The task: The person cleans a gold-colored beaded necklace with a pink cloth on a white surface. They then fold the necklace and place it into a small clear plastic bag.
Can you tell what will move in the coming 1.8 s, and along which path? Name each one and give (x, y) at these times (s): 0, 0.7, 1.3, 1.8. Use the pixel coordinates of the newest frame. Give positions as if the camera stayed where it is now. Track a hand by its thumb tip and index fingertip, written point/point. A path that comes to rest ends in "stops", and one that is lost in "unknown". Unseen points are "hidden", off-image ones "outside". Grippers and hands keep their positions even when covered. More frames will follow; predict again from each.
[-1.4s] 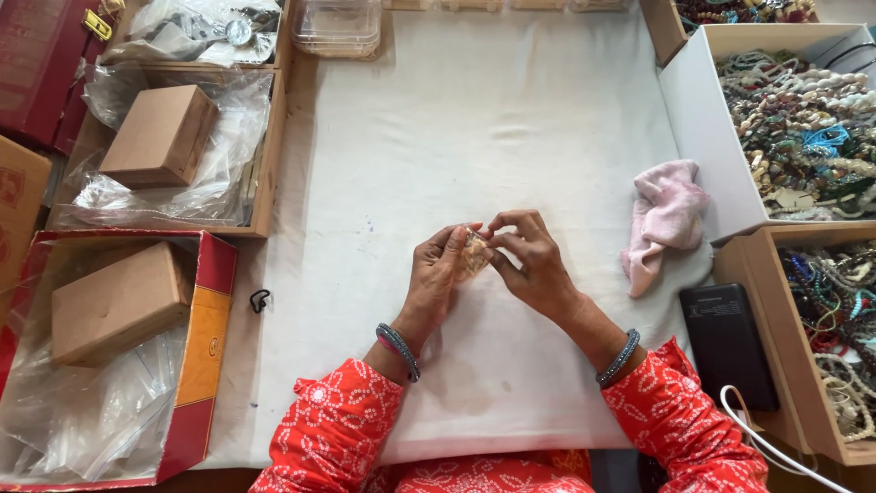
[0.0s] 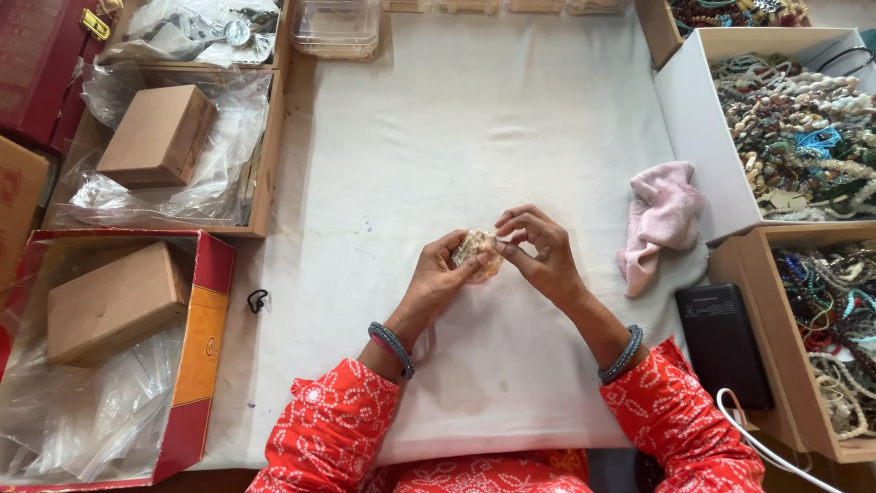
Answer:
left hand: (489, 259)/(486, 237) (492, 258)/(491, 243) (458, 230)/(476, 229) (456, 227)/(470, 232)
right hand: (496, 243)/(499, 240) (484, 249)/(485, 237) (500, 229)/(493, 215) (485, 246)/(485, 246)

